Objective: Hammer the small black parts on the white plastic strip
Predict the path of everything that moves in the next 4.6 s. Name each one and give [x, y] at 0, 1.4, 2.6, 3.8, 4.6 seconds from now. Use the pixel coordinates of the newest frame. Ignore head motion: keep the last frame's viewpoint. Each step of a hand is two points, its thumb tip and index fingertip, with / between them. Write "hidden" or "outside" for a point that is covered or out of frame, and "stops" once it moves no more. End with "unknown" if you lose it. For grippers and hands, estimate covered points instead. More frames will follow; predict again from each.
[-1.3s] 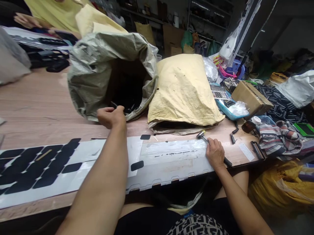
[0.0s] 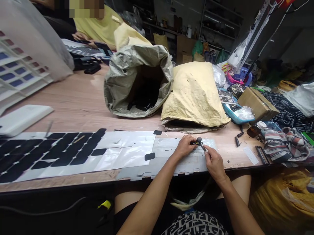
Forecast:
small metal hammer with black handle: [207, 153] [217, 149] [216, 147] [214, 148] [206, 152]
right hand: [208, 152]/[203, 145] [215, 145]/[214, 140] [214, 144]/[212, 139] [216, 148]/[213, 142] [207, 152]/[203, 145]

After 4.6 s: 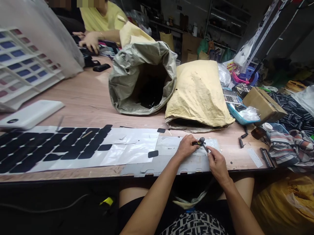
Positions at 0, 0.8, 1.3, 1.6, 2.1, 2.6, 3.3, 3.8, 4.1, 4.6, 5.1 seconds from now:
small metal hammer with black handle: [209, 153] [221, 148] [220, 149] [220, 149] [219, 147] [220, 148] [218, 148] [213, 152] [208, 153] [221, 149] [220, 150]
small black oblong part: [197, 143] [201, 169] hidden hidden hidden hidden hidden hidden hidden hidden hidden
small black oblong part: hidden hidden hidden hidden hidden hidden [199, 144] [197, 144] [196, 144] [199, 144] [194, 189]
left hand: [198, 145]/[199, 144] [202, 171]/[200, 171] [191, 196]/[194, 187] [181, 129]/[183, 130] [150, 106]/[142, 105] [173, 111]/[169, 109] [199, 146]/[199, 144] [198, 146]/[199, 144] [198, 146]/[198, 145] [199, 146]/[199, 144] [192, 191]/[193, 193]
right hand: [210, 153]/[206, 146] [218, 145]/[217, 140] [218, 145]/[217, 140] [217, 145]/[217, 140] [217, 144]/[216, 139] [217, 145]/[216, 140] [218, 148]/[215, 141] [213, 153]/[209, 145] [210, 154]/[205, 146] [218, 145]/[216, 140] [217, 146]/[216, 140]

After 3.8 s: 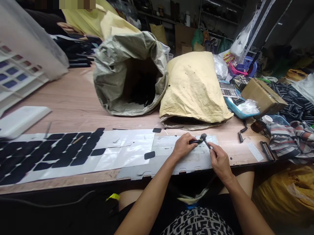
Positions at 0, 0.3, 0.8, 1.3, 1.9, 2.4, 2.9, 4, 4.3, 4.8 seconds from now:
small metal hammer with black handle: [211, 149] [206, 150] [220, 146] [219, 146] [219, 146] [218, 144] [218, 145] [214, 151] [211, 151] [218, 144]
small black oblong part: [195, 142] [194, 141] [197, 141] [195, 186] hidden hidden hidden hidden hidden hidden
small black oblong part: hidden hidden hidden hidden hidden hidden [135, 99] [198, 141] stops
left hand: [196, 143]/[197, 142] [196, 143]/[196, 142] [197, 143]/[197, 142] [193, 189]/[193, 191] [158, 105]/[160, 105] [148, 102]/[144, 101] [140, 97]/[139, 99] [197, 143]/[199, 141] stops
right hand: [211, 150]/[207, 143] [208, 151]/[203, 144] [217, 141]/[215, 136] [216, 142]/[215, 136] [216, 141]/[214, 136] [216, 141]/[213, 135] [215, 142]/[214, 136] [214, 152]/[209, 144] [211, 152]/[207, 145] [218, 144]/[215, 138]

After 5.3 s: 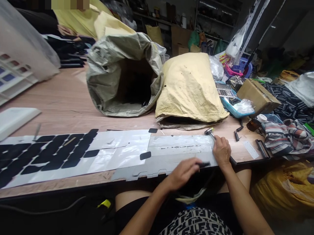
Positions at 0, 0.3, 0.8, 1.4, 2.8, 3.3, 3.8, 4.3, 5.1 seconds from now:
small metal hammer with black handle: [219, 146] [219, 145] [219, 146] [218, 144] [210, 147] [204, 147] [216, 142] [219, 144] [219, 144]
small black oblong part: [202, 164] [195, 185] hidden hidden hidden hidden hidden hidden hidden
small black oblong part: hidden hidden hidden hidden [195, 139] [193, 139] [196, 139] [204, 158] hidden
left hand: [199, 165]/[202, 167] [192, 188]/[193, 190] [168, 121]/[172, 123] [148, 104]/[144, 106] [194, 141]/[194, 140] [194, 141]/[194, 141] [194, 141]/[194, 139] [201, 160]/[203, 165] [191, 193]/[196, 187]
right hand: [217, 141]/[215, 136] [217, 141]/[215, 137] [216, 142]/[215, 137] [215, 141]/[214, 136] [212, 147]/[208, 140] [206, 148]/[201, 141] [216, 140]/[213, 135] stops

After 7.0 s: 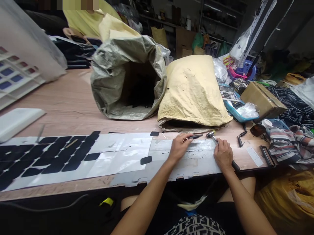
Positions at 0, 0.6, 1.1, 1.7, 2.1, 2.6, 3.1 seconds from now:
small metal hammer with black handle: [221, 149] [218, 148] [209, 154] [217, 145] [223, 148] stops
small black oblong part: [193, 137] [198, 143] [196, 144] [198, 142] [199, 142] [196, 203] hidden
left hand: [190, 138]/[192, 134] [195, 145]/[197, 142] [195, 145]/[197, 142] [195, 145]/[197, 142] [196, 142]/[197, 144] [200, 198]/[194, 206] [197, 198]/[195, 198]
right hand: [219, 145]/[217, 140] [218, 148]/[215, 141] [210, 154]/[206, 147] [217, 145]/[214, 139] [221, 143]/[219, 139] stops

